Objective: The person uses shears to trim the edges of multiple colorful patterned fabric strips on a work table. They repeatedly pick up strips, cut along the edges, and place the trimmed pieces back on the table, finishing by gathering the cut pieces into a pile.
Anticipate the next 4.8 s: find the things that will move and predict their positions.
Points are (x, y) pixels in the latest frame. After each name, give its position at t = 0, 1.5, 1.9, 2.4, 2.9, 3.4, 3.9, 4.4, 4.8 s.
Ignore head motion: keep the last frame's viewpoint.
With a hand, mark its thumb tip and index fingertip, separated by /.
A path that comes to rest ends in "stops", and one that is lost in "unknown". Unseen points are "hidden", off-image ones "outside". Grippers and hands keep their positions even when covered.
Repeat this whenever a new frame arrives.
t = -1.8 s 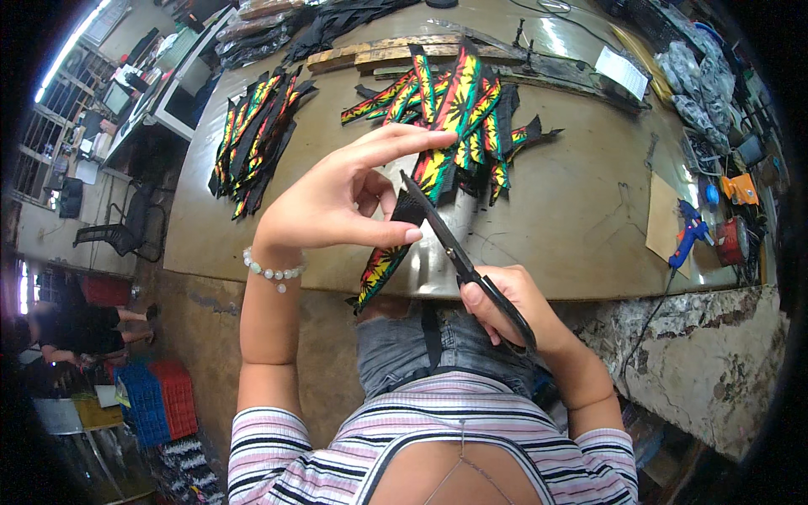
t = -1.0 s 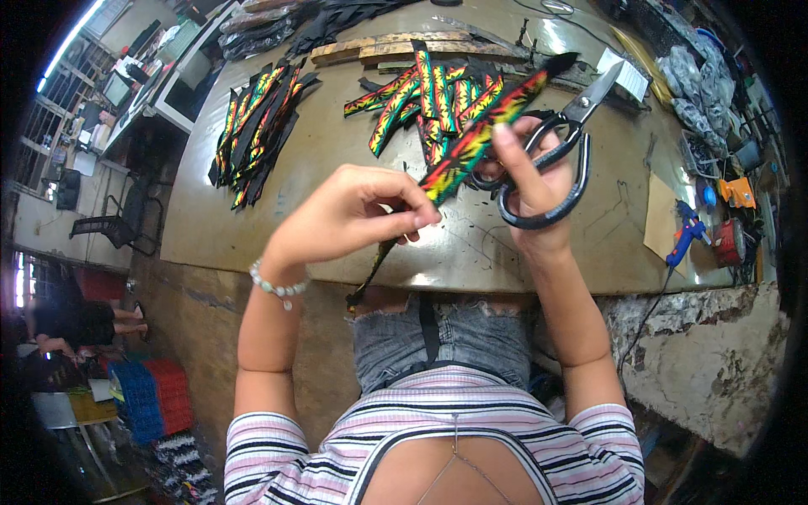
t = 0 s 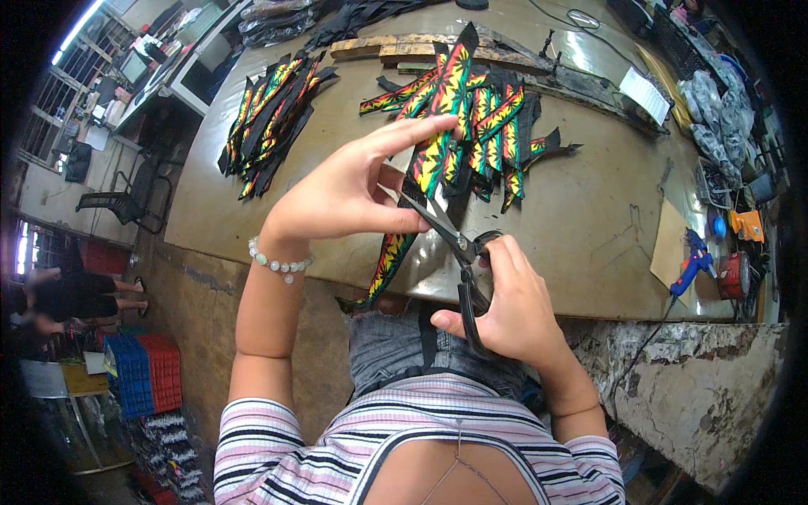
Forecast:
black-handled shears: (465, 259) (577, 216) (544, 231) (488, 283) (487, 271) (487, 274) (498, 265) (528, 207) (486, 244)
long colorful patterned fabric strip: (414, 196) (506, 219) (408, 202) (432, 224) (421, 222) (423, 228) (450, 206) (476, 203) (407, 176)
left hand: (426, 231)/(451, 124) (505, 233)/(489, 149) (415, 226)/(436, 172) (433, 250)/(450, 169) (426, 254)/(449, 169) (429, 253)/(456, 169) (458, 230)/(482, 156) (493, 215)/(473, 177) (415, 199)/(428, 149)
right hand: (432, 318)/(479, 246) (484, 233)/(513, 220) (543, 273)/(486, 219) (451, 346)/(483, 290) (463, 306)/(511, 295) (452, 333)/(489, 272) (475, 297)/(505, 288) (454, 232)/(474, 203) (518, 283)/(446, 239)

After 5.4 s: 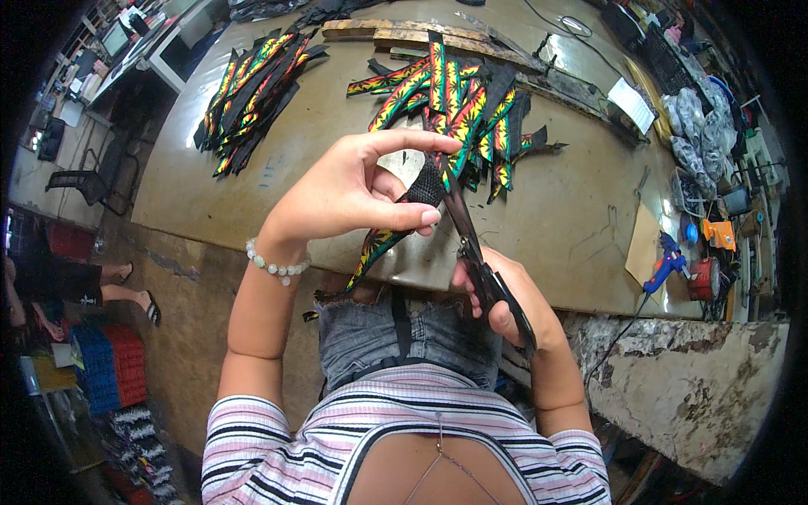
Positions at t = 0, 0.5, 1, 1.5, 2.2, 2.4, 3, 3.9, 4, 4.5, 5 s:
black-handled shears: (473, 255) (496, 254) (496, 245) (506, 228) (452, 283) (445, 279) (463, 280) (487, 274) (501, 267) (582, 210) (455, 277)
long colorful patterned fabric strip: (425, 189) (461, 181) (460, 178) (439, 238) (390, 202) (406, 218) (422, 216) (448, 196) (456, 176) (481, 213) (417, 198)
left hand: (426, 218)/(442, 151) (473, 207)/(486, 145) (471, 202)/(486, 142) (478, 200)/(491, 128) (395, 243)/(431, 152) (407, 251)/(443, 170) (422, 254)/(444, 167) (447, 226)/(467, 146) (459, 204)/(474, 128) (456, 242)/(461, 219) (422, 228)/(440, 158)
right hand: (471, 309)/(463, 285) (489, 294)/(484, 274) (476, 266)/(499, 287) (438, 268)/(452, 249) (444, 327)/(426, 289) (442, 335)/(426, 290) (452, 332)/(448, 297) (465, 302)/(479, 307) (470, 301)/(477, 298) (516, 203)/(528, 198) (441, 327)/(436, 281)

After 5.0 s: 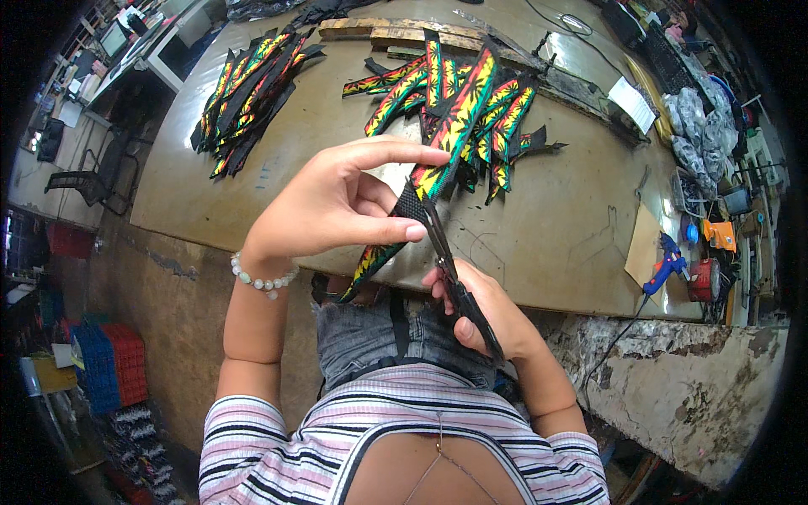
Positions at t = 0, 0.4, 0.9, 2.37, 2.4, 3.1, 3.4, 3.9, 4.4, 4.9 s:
black-handled shears: (452, 280) (462, 279) (503, 253) (455, 276) (455, 276) (463, 282) (465, 273) (451, 278) (449, 286) (449, 287)
long colorful patterned fabric strip: (412, 202) (421, 214) (444, 189) (410, 201) (410, 201) (414, 205) (401, 193) (392, 202) (409, 220) (406, 222)
left hand: (417, 232)/(435, 160) (422, 244)/(438, 174) (473, 183)/(475, 119) (408, 240)/(424, 155) (409, 240)/(425, 153) (414, 239)/(429, 154) (407, 220)/(414, 146) (395, 227)/(408, 154) (414, 253)/(421, 168) (409, 250)/(418, 171)
right hand: (437, 331)/(432, 284) (469, 330)/(447, 309) (474, 290)/(469, 281) (445, 337)/(438, 299) (447, 338)/(439, 301) (450, 345)/(444, 301) (436, 343)/(459, 290) (422, 341)/(456, 279) (433, 352)/(446, 310) (429, 320)/(450, 323)

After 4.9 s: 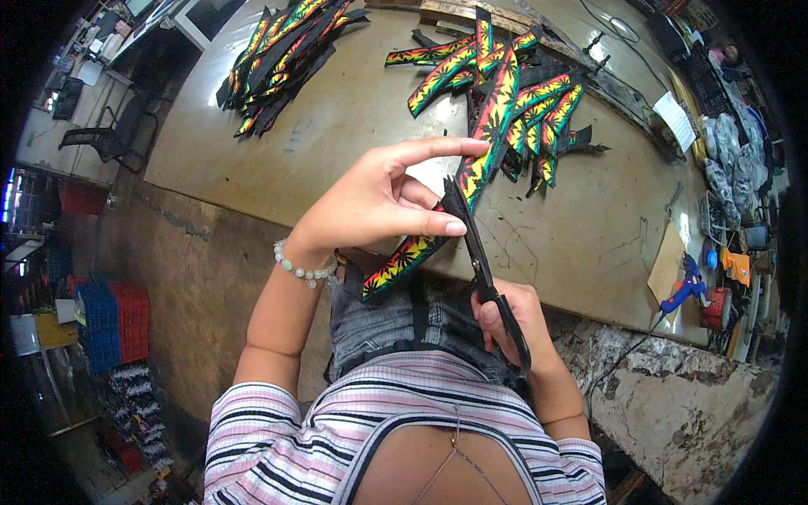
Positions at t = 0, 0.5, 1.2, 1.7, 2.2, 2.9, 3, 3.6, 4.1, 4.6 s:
black-handled shears: (484, 278) (527, 272) (565, 190) (618, 207) (612, 231) (636, 228) (638, 230) (624, 247) (534, 211) (438, 124)
long colorful patterned fabric strip: (452, 205) (485, 184) (437, 259) (483, 242) (467, 226) (436, 234) (435, 229) (439, 199) (468, 196) (272, 161)
left hand: (453, 235)/(470, 153) (494, 208)/(511, 130) (487, 246)/(523, 130) (451, 268)/(455, 260) (416, 257)/(432, 254) (369, 256)/(383, 258) (365, 252)/(378, 253) (394, 276)/(459, 156) (404, 232)/(425, 155) (185, 276)/(179, 266)
right hand: (461, 311)/(478, 315) (491, 301)/(493, 301) (493, 233)/(514, 213) (556, 214)/(575, 210) (580, 223)/(586, 221) (590, 217)/(599, 223) (603, 219)/(608, 224) (606, 270)/(571, 211) (457, 194)/(461, 189) (310, 122)/(314, 114)

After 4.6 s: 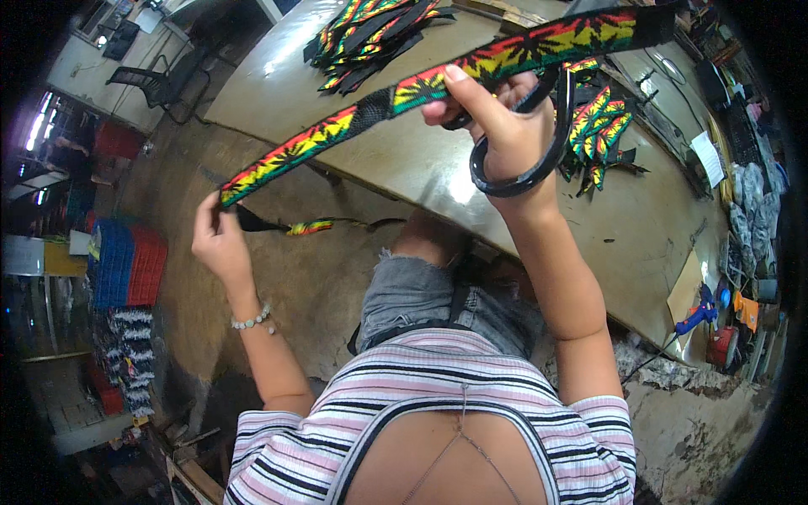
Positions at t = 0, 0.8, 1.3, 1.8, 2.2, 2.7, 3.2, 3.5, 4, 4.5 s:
black-handled shears: (545, 101) (611, 127) (610, 214) (559, 243) (561, 244) (616, 212) (528, 253) (523, 259) (541, 247) (561, 254)
long colorful patterned fabric strip: (376, 107) (489, 158) (555, 141) (559, 169) (565, 170) (571, 178) (530, 141) (531, 163) (526, 174) (539, 183)
left hand: (239, 208)/(235, 197) (373, 265)/(372, 236) (543, 158)/(580, 131) (549, 189)/(579, 139) (558, 189)/(593, 142) (574, 189)/(585, 131) (522, 178)/(552, 131) (520, 200)/(554, 146) (520, 209)/(553, 149) (531, 209)/(564, 149)
right hand: (452, 72)/(447, 70) (531, 112)/(532, 98) (618, 229)/(553, 204) (544, 276)/(529, 253) (552, 267)/(542, 290) (554, 201)/(578, 205) (506, 278)/(509, 250) (507, 280)/(499, 273) (574, 265)/(521, 303) (605, 258)/(545, 312)

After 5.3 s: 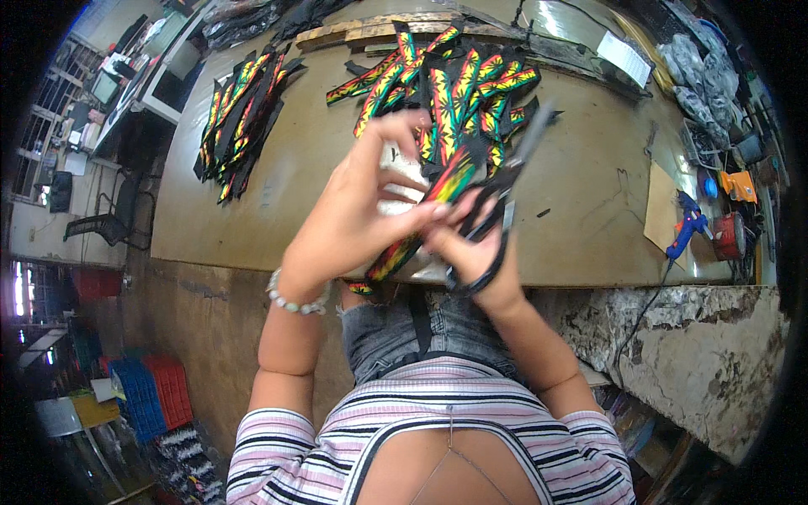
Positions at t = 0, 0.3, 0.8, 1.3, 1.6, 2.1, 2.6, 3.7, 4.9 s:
black-handled shears: (499, 192) (516, 190) (419, 283) (415, 280) (437, 266) (446, 245) (459, 257) (514, 169) (379, 281)
long colorful patterned fabric strip: (432, 205) (377, 197) (138, 240) (309, 216) (356, 195) (375, 198) (377, 225) (433, 228) (305, 239)
left hand: (431, 222)/(424, 164) (381, 215)/(396, 195) (147, 241)/(131, 176) (338, 255)/(336, 122) (379, 238)/(383, 117) (389, 231)/(397, 135) (402, 232)/(411, 137) (415, 250)/(411, 227) (331, 267)/(337, 160)
right hand: (429, 225)/(448, 219) (521, 206)/(455, 187) (413, 339)/(407, 293) (406, 345)/(399, 290) (418, 330)/(427, 272) (420, 318)/(464, 240) (436, 300)/(469, 288) (453, 189)/(459, 184) (382, 355)/(390, 299)

